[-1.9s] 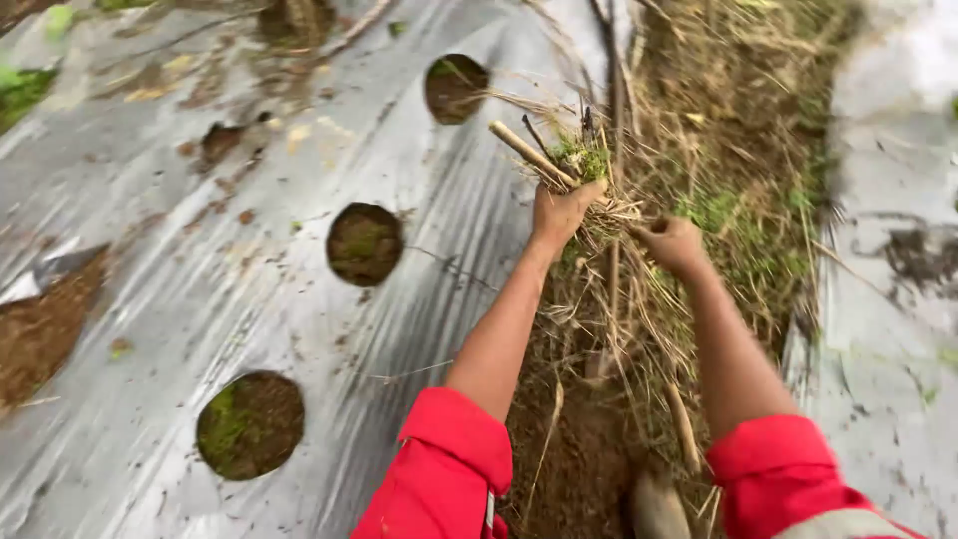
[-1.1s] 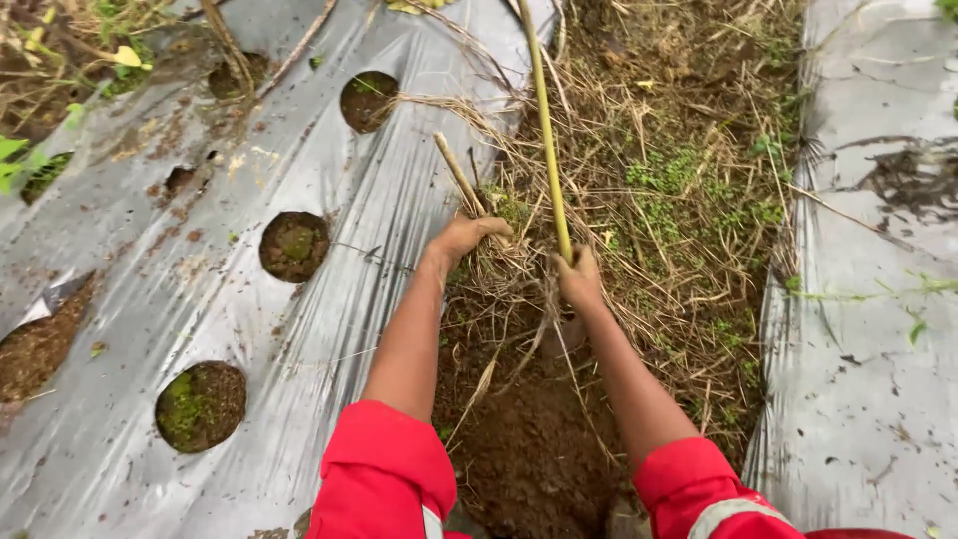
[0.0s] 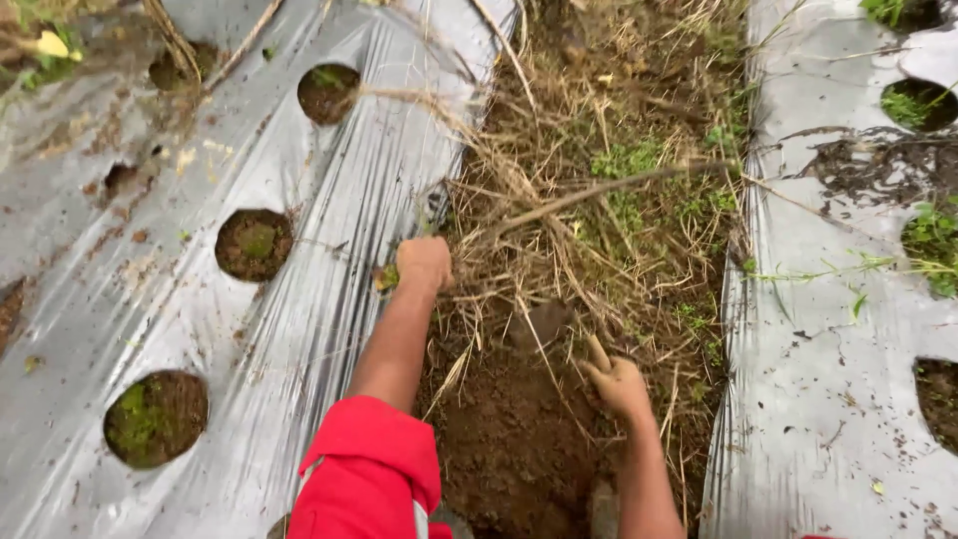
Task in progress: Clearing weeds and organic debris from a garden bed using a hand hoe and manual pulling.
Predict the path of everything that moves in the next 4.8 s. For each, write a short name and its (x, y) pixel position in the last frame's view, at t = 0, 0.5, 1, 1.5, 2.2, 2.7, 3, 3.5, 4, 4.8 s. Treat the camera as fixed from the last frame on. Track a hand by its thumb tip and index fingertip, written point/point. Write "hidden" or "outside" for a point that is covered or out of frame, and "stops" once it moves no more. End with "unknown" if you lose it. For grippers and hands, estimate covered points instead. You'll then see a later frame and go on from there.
hand hoe with wooden handle: (566, 329) (768, 191) (560, 298) (839, 204) (646, 267) (687, 241) (677, 238) (591, 296) (542, 371) (613, 342)
bundle of dry weeds and sticks: (457, 269) (474, 270) (463, 282) (480, 262) (566, 259) (567, 263) (554, 242) (566, 250) (558, 311) (544, 299)
long yellow-green stalk: (599, 192) (604, 192) (642, 194) (605, 233) (679, 203) (672, 203) (672, 203) (628, 224) (579, 242) (571, 210)
left hand: (437, 274)/(430, 283) (464, 291)/(451, 287) (445, 312)/(425, 296) (474, 288)/(457, 288) (548, 295)/(542, 275) (546, 290)/(549, 264) (550, 270)/(532, 237) (567, 285)/(542, 262) (557, 338)/(541, 282) (541, 322)/(531, 295)
right hand: (583, 370)/(595, 381) (665, 237)/(634, 244) (544, 343)/(540, 354) (728, 175)/(723, 187) (604, 299)/(597, 305) (666, 244)/(664, 252) (655, 247)/(663, 258) (558, 308)/(565, 316) (513, 376)/(514, 392) (578, 369)/(578, 382)

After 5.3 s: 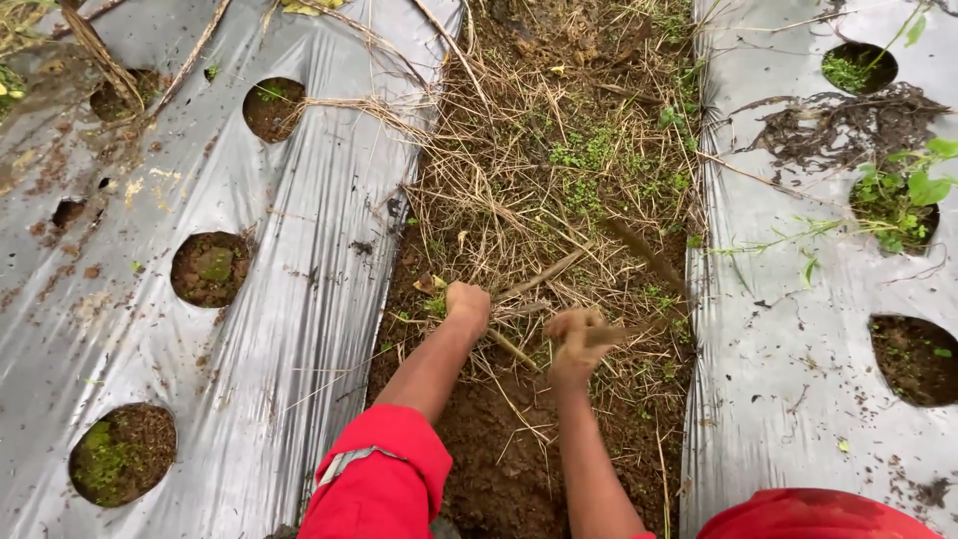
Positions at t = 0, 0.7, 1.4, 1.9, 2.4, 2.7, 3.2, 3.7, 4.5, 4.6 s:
hand hoe with wooden handle: (641, 296) (646, 296) (646, 296) (646, 296) (646, 296) (646, 296) (640, 287) (514, 126) (515, 240) (516, 224)
bundle of dry weeds and sticks: (491, 311) (502, 265) (432, 214) (421, 142) (427, 133) (444, 213) (472, 330) (480, 332) stops
long yellow-green stalk: (542, 277) (544, 263) (445, 151) (418, 63) (442, 49) (502, 207) (505, 357) (513, 361) stops
left hand: (473, 319)/(465, 319) (496, 295)/(484, 283) (445, 241)/(406, 217) (464, 158)/(450, 104) (478, 143)/(474, 122) (451, 235)/(436, 202) (454, 347)/(468, 315) (463, 335)/(473, 315) stops
right hand: (572, 311)/(564, 326) (630, 310)/(676, 291) (551, 190)/(551, 178) (453, 137)/(436, 70) (487, 140)/(472, 58) (594, 341)/(624, 363) (645, 287)/(640, 305) (525, 180)/(530, 190) (545, 297)/(555, 306) (546, 286)/(550, 295)

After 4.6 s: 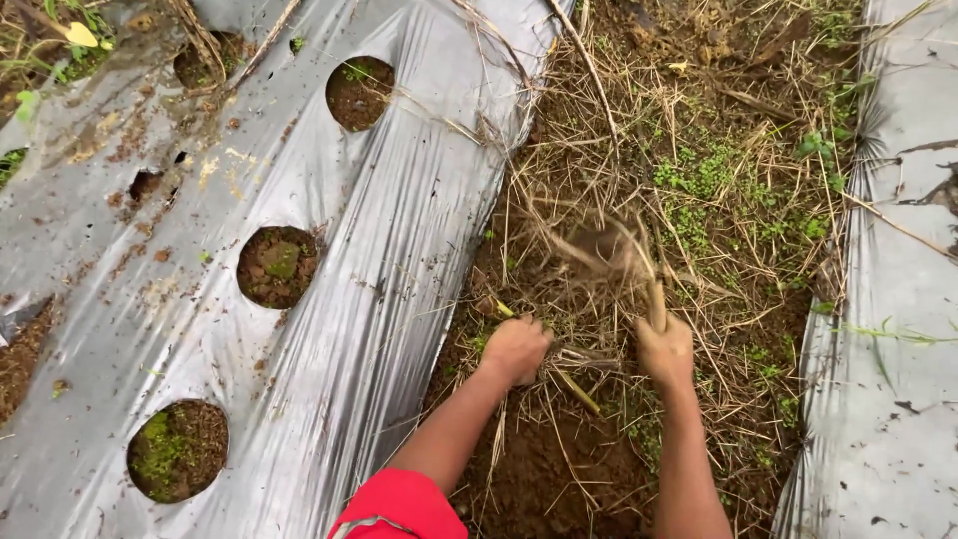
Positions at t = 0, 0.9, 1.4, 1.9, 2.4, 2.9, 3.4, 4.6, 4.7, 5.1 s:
hand hoe with wooden handle: (626, 269) (608, 314) (614, 170) (612, 267) (614, 317) (817, 161) (673, 228) (593, 333) (598, 312) (670, 149)
bundle of dry weeds and sticks: (551, 356) (552, 343) (553, 343) (554, 338) (555, 343) (554, 341) (558, 336) (547, 337) (548, 337) (556, 334)
long pale brown stick: (588, 64) (588, 64) (588, 64) (591, 103) (627, 152) stops
left hand: (531, 355)/(540, 339) (517, 347)/(542, 331) (522, 354)/(551, 331) (516, 350)/(555, 324) (515, 355)/(563, 336) (514, 352)/(559, 336) (519, 362)/(556, 338) (528, 343)/(577, 334) (519, 359)/(561, 334) (521, 360)/(561, 333)
right hand: (634, 329)/(636, 339) (603, 362)/(601, 363) (618, 206)/(617, 217) (607, 315)/(606, 316) (614, 362)/(607, 365) (691, 201)/(702, 208) (643, 270)/(635, 276) (578, 387)/(574, 388) (587, 365)/(585, 355) (641, 199)/(641, 201)

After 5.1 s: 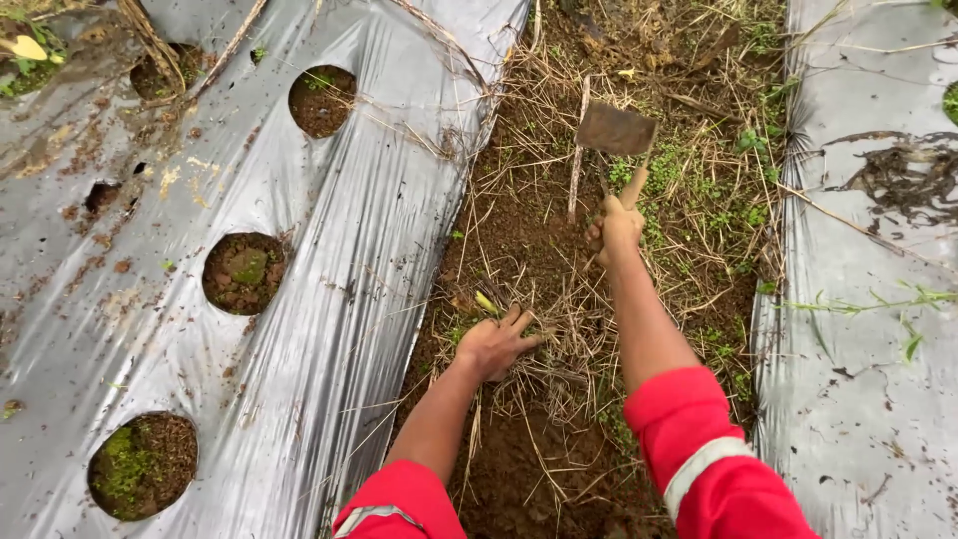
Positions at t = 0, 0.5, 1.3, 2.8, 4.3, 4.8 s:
hand hoe with wooden handle: (624, 156) (565, 277) (564, 237) (650, 248) (460, 152) (537, 302)
bundle of dry weeds and sticks: (530, 338) (519, 339) (527, 338) (510, 326) (512, 334) (513, 337)
long pale brown stick: (578, 153) (546, 200) (533, 232) (504, 281) hidden hidden
left hand: (497, 365)/(535, 337) (486, 348)/(538, 341) (495, 363)/(537, 337) (503, 374)/(537, 343) (504, 372)/(534, 330) (497, 362)/(533, 321)
right hand: (603, 204)/(603, 206) (565, 330)/(563, 335) (555, 294)/(561, 298) (506, 280)/(502, 269) (491, 165)/(486, 190) (563, 330)/(561, 323)

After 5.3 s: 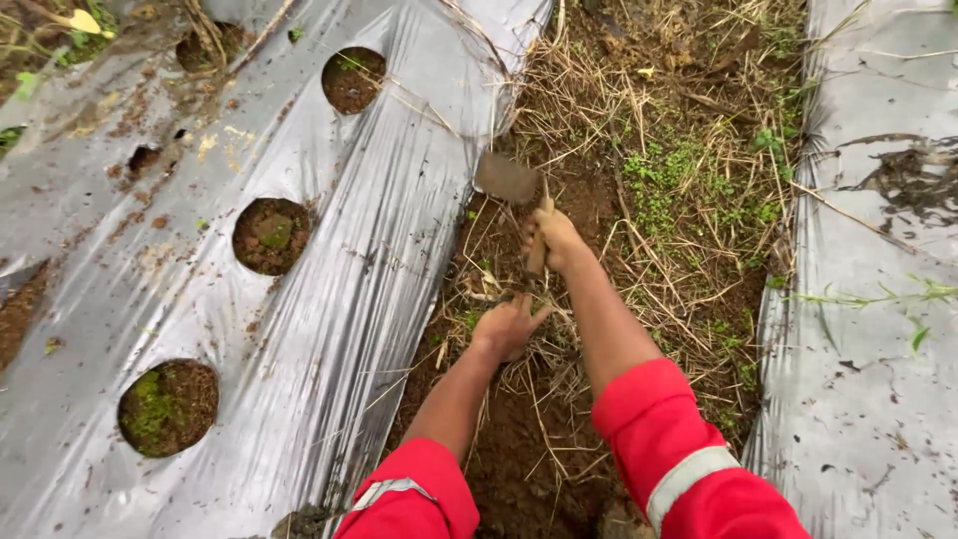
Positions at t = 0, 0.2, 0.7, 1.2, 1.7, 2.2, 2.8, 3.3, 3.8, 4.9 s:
hand hoe with wooden handle: (522, 202) (527, 268) (563, 301) (585, 293) (608, 255) (573, 259) (578, 311) (669, 220) (636, 304) (623, 277)
bundle of dry weeds and sticks: (524, 322) (514, 328) (533, 364) (533, 361) (534, 370) (531, 372) (538, 370) (534, 368) (537, 368) (544, 369)
left hand: (513, 339)/(544, 307) (517, 344)/(538, 332) (542, 392)/(563, 350) (539, 392)/(563, 351) (544, 385)/(566, 362) (550, 387)/(571, 366) (548, 386)/(573, 367) (550, 377)/(566, 365) (544, 381)/(573, 365) (541, 398)/(581, 364)
right hand: (533, 215)/(535, 218) (549, 287)/(545, 290) (583, 334)/(584, 324) (587, 326)/(599, 313) (609, 299)/(615, 286) (566, 293)/(582, 285) (596, 361)/(603, 351) (664, 257)/(673, 252) (623, 354)/(623, 343) (628, 313)/(631, 305)

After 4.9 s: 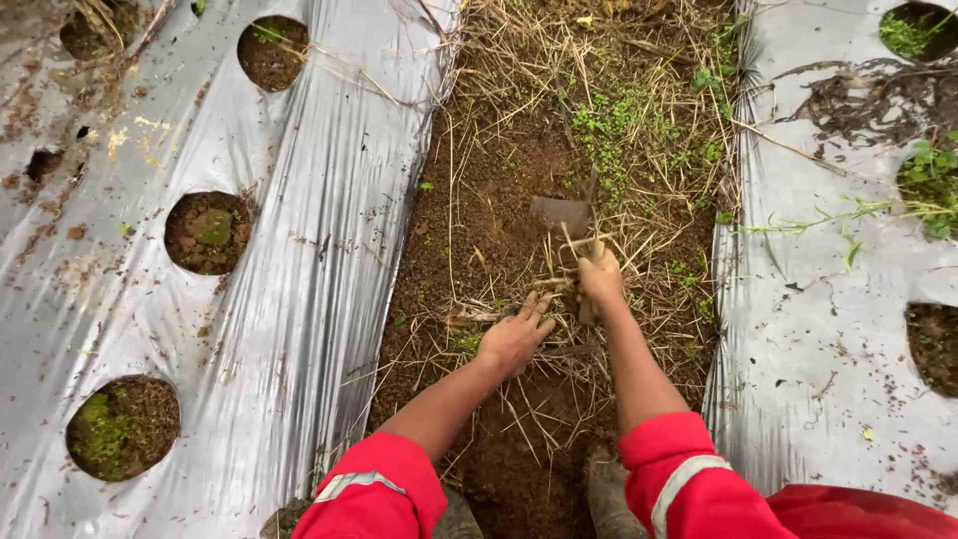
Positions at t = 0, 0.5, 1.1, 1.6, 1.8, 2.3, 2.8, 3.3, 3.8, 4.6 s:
hand hoe with wooden handle: (575, 232) (576, 231) (592, 305) (652, 208) (644, 248) (597, 343) (629, 297) (686, 308) (562, 382) (645, 250)
bundle of dry weeds and sticks: (512, 332) (515, 337) (511, 333) (523, 337) (523, 334) (522, 337) (536, 342) (542, 342) (519, 352) (506, 348)
left hand: (513, 361)/(547, 322) (514, 362)/(548, 324) (504, 345)/(562, 338) (512, 342)/(559, 336) (510, 348)/(556, 322) (508, 334)/(555, 344) (516, 338)/(568, 342) (506, 348)/(564, 340) (485, 340)/(550, 358) (499, 378)/(545, 350)
right hand: (585, 267)/(588, 258) (573, 264)/(583, 262) (565, 367)/(566, 356) (648, 232)/(654, 225) (637, 281)/(651, 274) (559, 374)/(567, 361) (618, 339)/(626, 333) (661, 345)/(680, 339) (547, 386)/(558, 382) (632, 273)/(639, 270)

